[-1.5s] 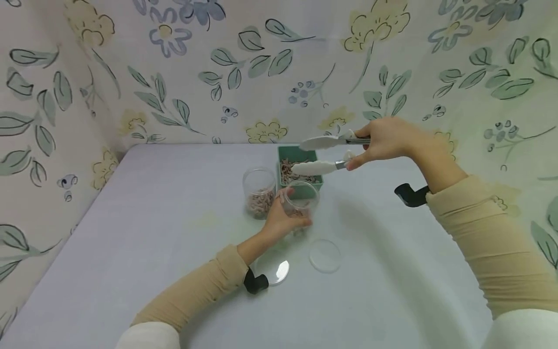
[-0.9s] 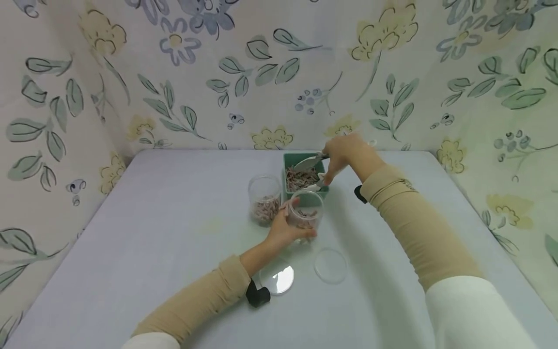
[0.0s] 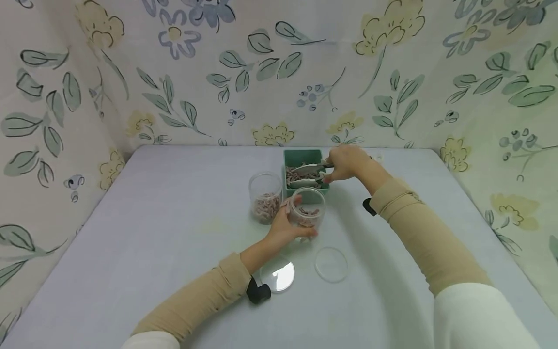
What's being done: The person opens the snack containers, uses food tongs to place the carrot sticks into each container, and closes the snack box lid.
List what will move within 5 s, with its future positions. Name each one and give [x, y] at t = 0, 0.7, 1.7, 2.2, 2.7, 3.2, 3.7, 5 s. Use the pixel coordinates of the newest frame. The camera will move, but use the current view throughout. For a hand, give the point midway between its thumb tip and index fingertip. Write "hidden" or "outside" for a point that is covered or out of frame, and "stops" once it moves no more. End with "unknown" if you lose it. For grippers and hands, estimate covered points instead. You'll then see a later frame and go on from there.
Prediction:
white-tipped metal tongs: [323, 172] [328, 171] [356, 193] [356, 157] [328, 159] [328, 167] [343, 157] [376, 165]
bunch of pinkish snack sticks: [294, 176] [296, 172] [303, 198] hidden hidden hidden hidden hidden
bunch of pinkish snack sticks: hidden hidden hidden hidden hidden [303, 177] [301, 165] hidden
right hand: [327, 175] [341, 177] [368, 195] [361, 156] [331, 161] [334, 169] [354, 160] [376, 173]

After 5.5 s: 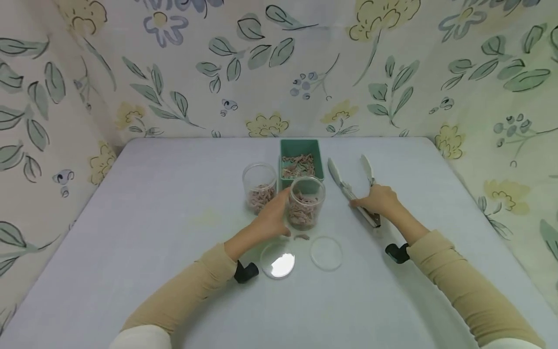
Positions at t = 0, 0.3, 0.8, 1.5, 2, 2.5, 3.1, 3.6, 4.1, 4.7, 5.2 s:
clear plastic snack jar: [260, 188] [260, 188] [260, 188] [261, 188] [262, 188] [262, 220] [275, 258] [277, 259] [278, 257] [281, 248] [277, 229]
clear round lid: [278, 260] [278, 260] [278, 260] [278, 260] [277, 262] [294, 217] [297, 243] [300, 246] [297, 241] [297, 232] [291, 222]
left hand: [291, 212] [282, 220] [241, 209] [263, 191] [264, 193] [264, 224] [279, 261] [285, 266] [285, 260] [287, 254] [280, 234]
right hand: [364, 197] [361, 199] [331, 191] [272, 256] [271, 266] [296, 222] [298, 247] [299, 251] [296, 245] [296, 226] [288, 220]

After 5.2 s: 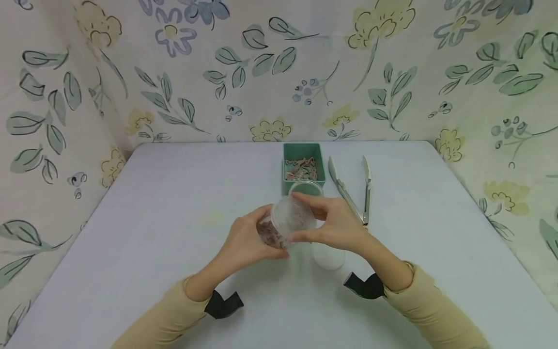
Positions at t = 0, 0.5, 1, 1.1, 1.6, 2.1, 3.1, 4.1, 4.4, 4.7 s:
clear plastic snack jar: [305, 194] [305, 194] [305, 194] [305, 194] [305, 194] [305, 194] [305, 194] [313, 212] [317, 223] [322, 237]
clear plastic snack jar: [280, 227] [281, 230] [275, 224] [274, 217] [256, 208] stops
clear round lid: [293, 219] [293, 223] [277, 218] [277, 211] [255, 196] stops
clear round lid: [329, 255] [329, 255] [329, 255] [329, 255] [329, 255] [330, 253] [347, 234] [345, 194] [347, 202] [339, 216]
left hand: [283, 232] [284, 238] [275, 222] [274, 218] [257, 208] [259, 209] [267, 206] [311, 212] [315, 219] [319, 233]
right hand: [291, 218] [287, 225] [273, 219] [274, 213] [322, 230] [326, 256] [344, 230] [342, 190] [345, 200] [339, 213]

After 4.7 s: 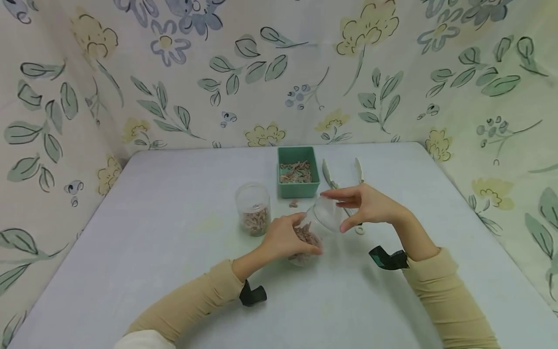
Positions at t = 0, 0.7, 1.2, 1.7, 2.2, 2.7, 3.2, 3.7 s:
clear plastic snack jar: [314, 234] [316, 237] [311, 221] [309, 220] [310, 220] [309, 220] [311, 204] [309, 207]
clear round lid: [330, 212] [329, 217] [321, 210] [319, 207] [321, 208] [320, 208] [317, 194] [311, 195]
left hand: [313, 232] [316, 235] [309, 226] [309, 223] [309, 222] [309, 223] [313, 208] [311, 211]
right hand: [331, 213] [328, 217] [321, 204] [317, 203] [317, 202] [316, 202] [312, 195] [305, 194]

